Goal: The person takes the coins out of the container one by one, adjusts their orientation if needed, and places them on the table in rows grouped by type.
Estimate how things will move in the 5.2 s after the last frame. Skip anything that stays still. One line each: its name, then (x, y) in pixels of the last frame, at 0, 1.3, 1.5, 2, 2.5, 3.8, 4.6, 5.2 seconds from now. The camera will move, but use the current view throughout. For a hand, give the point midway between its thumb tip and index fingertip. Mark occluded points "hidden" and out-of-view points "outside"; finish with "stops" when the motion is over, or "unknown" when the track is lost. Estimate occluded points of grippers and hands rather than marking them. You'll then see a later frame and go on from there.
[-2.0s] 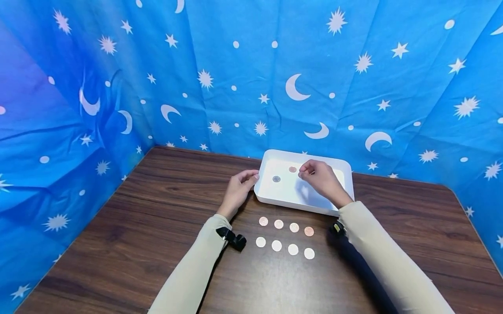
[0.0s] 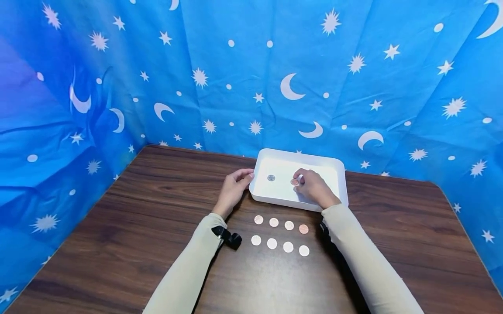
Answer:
copper coin: (294, 181) (293, 185) (294, 186) (301, 188) (319, 199) (319, 230) stops
right hand: (283, 183) (284, 184) (285, 185) (291, 186) (306, 199) (313, 231) (332, 205) (335, 183)

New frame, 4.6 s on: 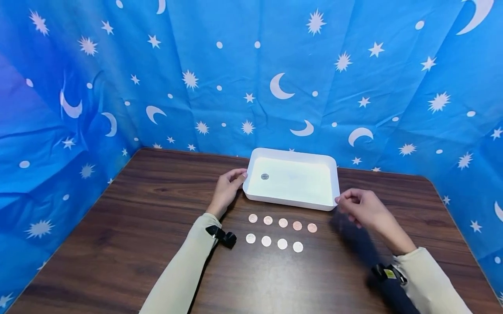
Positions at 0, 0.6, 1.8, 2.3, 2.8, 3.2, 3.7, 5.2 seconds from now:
silver coin: (265, 176) (265, 176) (265, 176) (265, 177) (281, 179) stops
left hand: (237, 171) (237, 171) (238, 163) (253, 174) (267, 178) (272, 177) (271, 179) (272, 181)
right hand: (323, 201) (326, 180) stops

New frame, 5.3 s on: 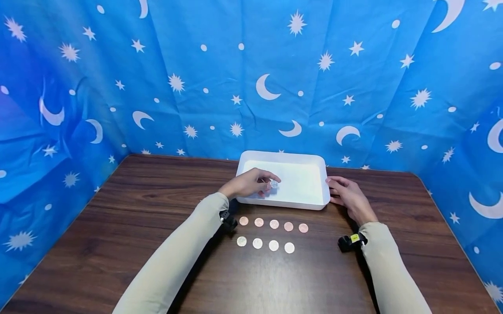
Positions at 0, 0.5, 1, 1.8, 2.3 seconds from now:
silver coin: (274, 184) (289, 204) (301, 239) (303, 246) (302, 249)
left hand: (263, 183) (280, 202) (291, 234) stops

